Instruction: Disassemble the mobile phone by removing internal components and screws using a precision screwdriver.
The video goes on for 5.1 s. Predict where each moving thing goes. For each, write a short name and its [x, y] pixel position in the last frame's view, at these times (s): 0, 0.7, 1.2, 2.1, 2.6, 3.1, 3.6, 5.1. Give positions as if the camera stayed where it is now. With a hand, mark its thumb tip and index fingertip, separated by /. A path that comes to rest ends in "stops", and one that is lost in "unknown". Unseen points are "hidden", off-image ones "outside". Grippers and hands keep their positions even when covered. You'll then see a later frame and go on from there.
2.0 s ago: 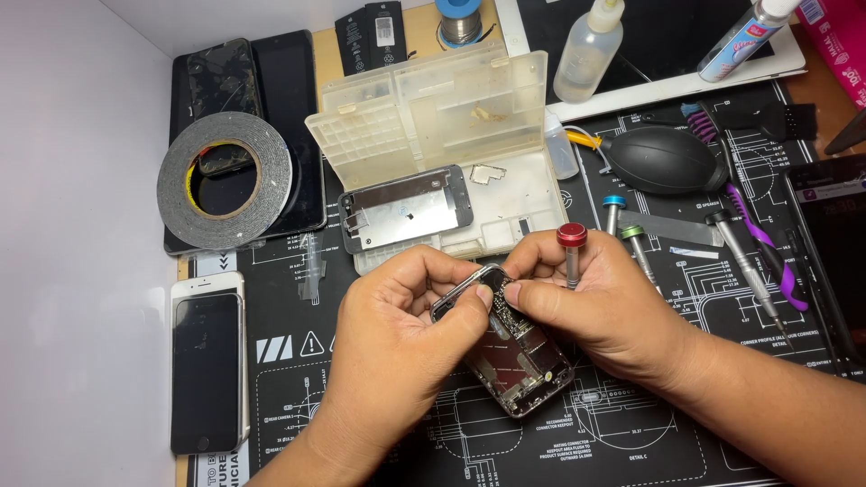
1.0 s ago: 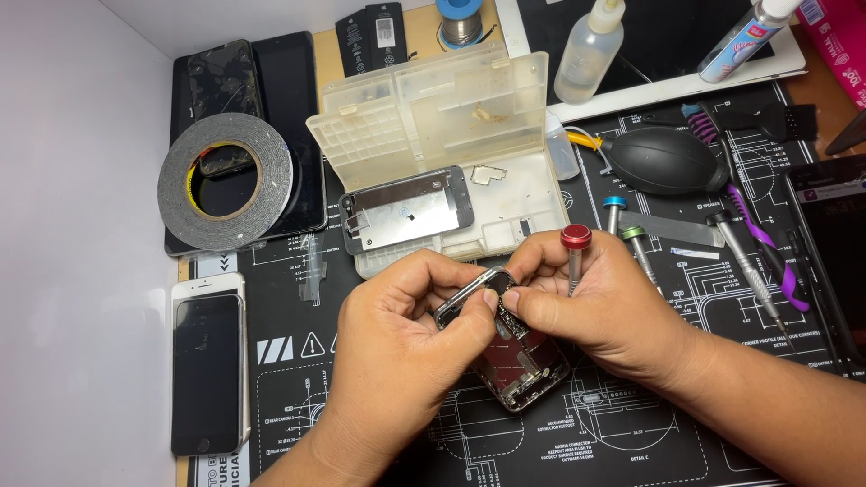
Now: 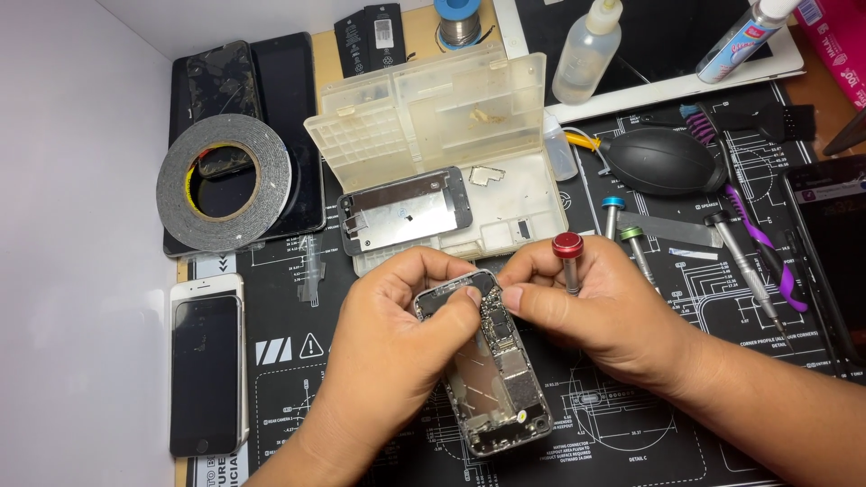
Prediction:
opened phone with exposed circuit board: [484, 365] [493, 388] [499, 389] [495, 393] stops
silver precision screwdriver with red cap: [571, 277] [618, 242] [677, 237] [582, 247] [580, 245] [582, 246] [577, 246] [580, 257]
left hand: [473, 293]/[476, 286] [473, 305]/[489, 306] [477, 303]/[491, 307] [484, 305]/[492, 314] [488, 309]/[493, 312] [495, 312]/[495, 318] [487, 307]/[495, 316] [494, 315]/[494, 315]
right hand: [505, 293]/[504, 310] [636, 197]/[583, 234] [595, 244]/[664, 167] [534, 291]/[661, 165] [536, 292]/[651, 160] [537, 293]/[658, 159] [535, 296]/[646, 160] [532, 308]/[648, 183]

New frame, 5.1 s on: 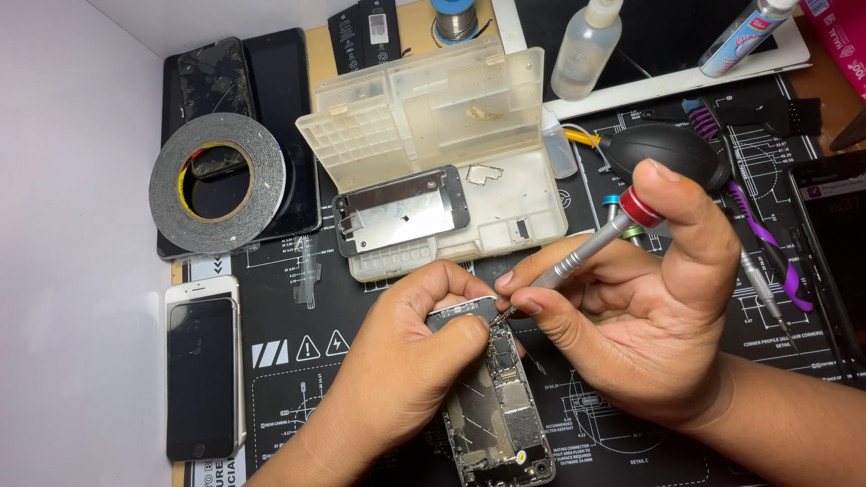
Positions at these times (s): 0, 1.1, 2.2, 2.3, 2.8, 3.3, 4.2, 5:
opened phone with exposed circuit board: [491, 394] [493, 394] [511, 387] [514, 385] [539, 311] [549, 295] stops
silver precision screwdriver with red cap: [579, 256] [585, 257] [600, 271] [637, 309] [724, 343] [614, 301] [587, 299] [589, 296]
left hand: [492, 314]/[492, 314] [483, 321]/[495, 315] [475, 315]/[505, 300] [475, 308]/[502, 295] [462, 282]/[480, 249] [461, 280]/[485, 239] [461, 285]/[479, 241] [459, 283]/[475, 242]
right hand: [530, 307]/[648, 179] [534, 307]/[661, 186] [541, 315]/[699, 223] [718, 281]/[560, 294] [674, 364]/[651, 307] [604, 323]/[667, 253] [569, 310]/[687, 271] [575, 298]/[682, 260]

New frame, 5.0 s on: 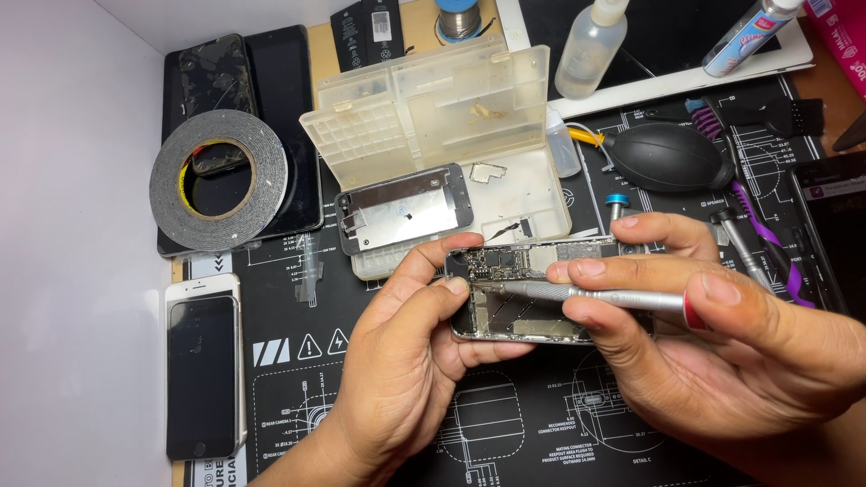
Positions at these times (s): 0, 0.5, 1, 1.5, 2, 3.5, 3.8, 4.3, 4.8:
silver precision screwdriver with red cap: [593, 298] [597, 294] [599, 287] [597, 286] [594, 282] [596, 284] [587, 288] [590, 278] [582, 287]
left hand: [462, 284]/[477, 243] [462, 285]/[480, 241] [461, 282]/[480, 240] [462, 283]/[477, 239] [458, 285]/[477, 238] [460, 288]/[479, 244] [459, 285]/[477, 244] [450, 263]/[490, 240] [445, 263]/[483, 244]
right hand: [578, 299]/[687, 262] [580, 297]/[728, 273] [583, 284]/[742, 254] [609, 302]/[727, 272] [623, 302]/[712, 267] [648, 296]/[719, 263] [634, 300]/[703, 275] [638, 286]/[711, 258] [637, 306]/[701, 273]

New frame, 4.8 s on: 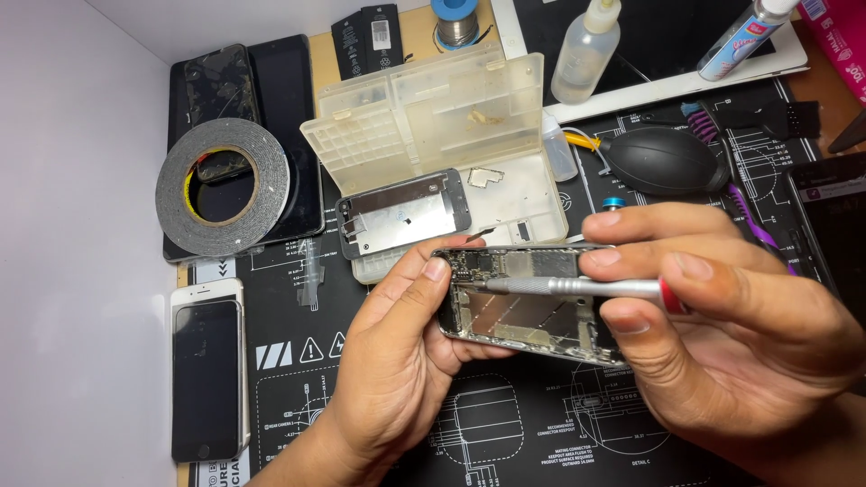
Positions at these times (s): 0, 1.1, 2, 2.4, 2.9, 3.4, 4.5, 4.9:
opened phone with exposed circuit board: [534, 303] [537, 310] [532, 310] [537, 301] [556, 277] [533, 257] stops
silver precision screwdriver with red cap: [574, 287] [576, 290] [572, 298] [577, 279] [653, 255] [593, 309] [587, 302] [587, 301]
left hand: [441, 264]/[479, 245] [449, 265]/[485, 244] [451, 267]/[486, 244] [447, 265]/[489, 239] [469, 293]/[489, 219] [457, 286]/[473, 210] [454, 287]/[470, 211] [453, 287]/[466, 215]
right hand: [628, 305]/[688, 272] [619, 307]/[682, 280] [618, 328]/[669, 294] [625, 284]/[679, 248] [735, 251]/[816, 187] [644, 324]/[719, 287] [631, 309]/[704, 271] [632, 305]/[711, 275]

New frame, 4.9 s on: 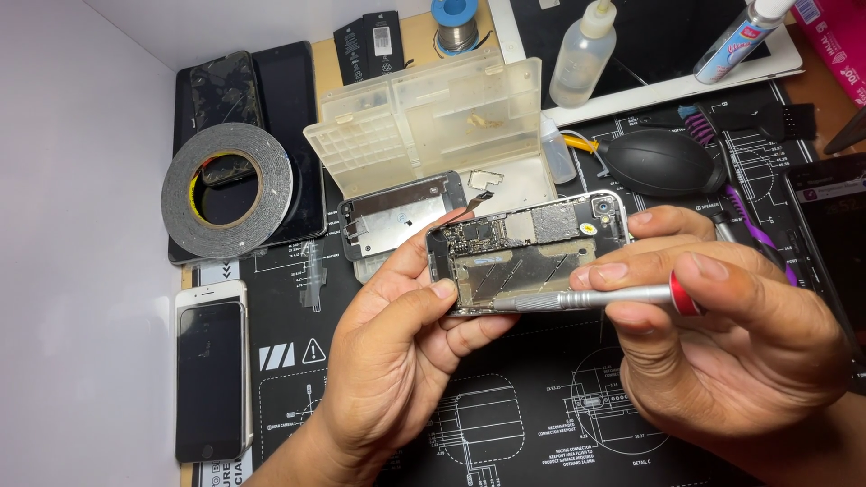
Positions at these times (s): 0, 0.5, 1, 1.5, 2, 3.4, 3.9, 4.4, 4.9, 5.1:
opened phone with exposed circuit board: [529, 257] [527, 257] [528, 259] [524, 262] [515, 262] [523, 265] [520, 264] [510, 261] [499, 347] [491, 350]
silver precision screwdriver with red cap: [583, 299] [582, 298] [581, 307] [573, 312] [569, 308] [573, 305] [571, 309] [652, 240] [685, 232] [651, 253]
left hand: [453, 287]/[465, 216] [453, 285]/[465, 215] [452, 286]/[468, 215] [447, 290]/[461, 218] [445, 290]/[453, 220] [454, 292]/[460, 224] [453, 293]/[459, 225] [439, 269]/[453, 218] [457, 296]/[484, 255] [463, 297]/[489, 266]
right hand: [628, 303]/[703, 272] [622, 305]/[701, 274] [621, 321]/[706, 285] [613, 327]/[681, 298] [608, 325]/[670, 294] [594, 315]/[684, 282] [595, 321]/[678, 289] [701, 230]/[815, 161] [722, 199]/[776, 105] [688, 231]/[746, 166]

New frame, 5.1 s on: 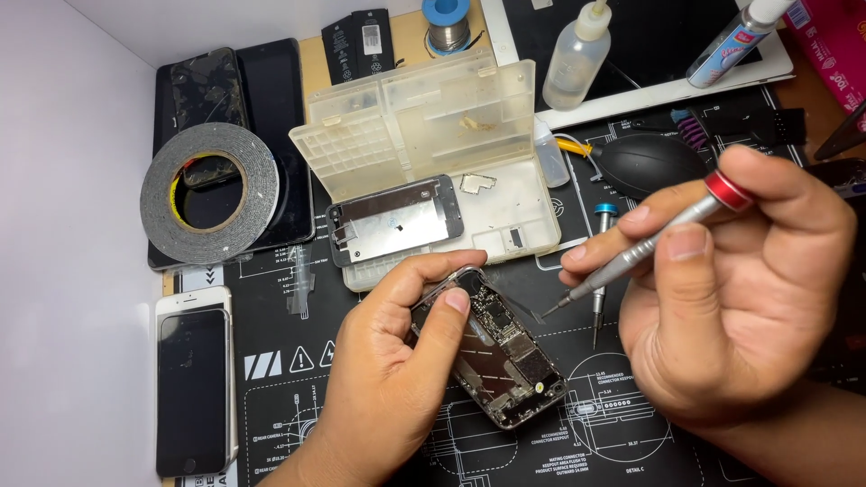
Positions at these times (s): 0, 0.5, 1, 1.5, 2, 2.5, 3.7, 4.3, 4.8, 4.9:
opened phone with exposed circuit board: [487, 348] [492, 358] [504, 382] [506, 383] [503, 386] [504, 386] [504, 383] [487, 400] [480, 416] [478, 417]
silver precision screwdriver with red cap: [647, 249] [686, 279] [637, 291] [632, 286] [628, 288] [626, 288] [628, 293] [557, 343] [545, 367] [548, 359]
left hand: [458, 294]/[484, 263] [472, 305]/[502, 280] [486, 318]/[512, 298] [492, 323]/[515, 302] [491, 326]/[517, 305] [488, 329]/[513, 305] [485, 326]/[510, 302] [476, 319]/[506, 310] [477, 335]/[493, 344] [472, 334]/[494, 337]
right hand: [684, 227]/[742, 161] [754, 264]/[838, 194] [668, 285]/[757, 240] [663, 281]/[747, 237] [659, 281]/[738, 233] [661, 278]/[743, 231] [612, 304]/[745, 253] [534, 341]/[495, 304] [522, 351]/[496, 339] [517, 350]/[502, 345]

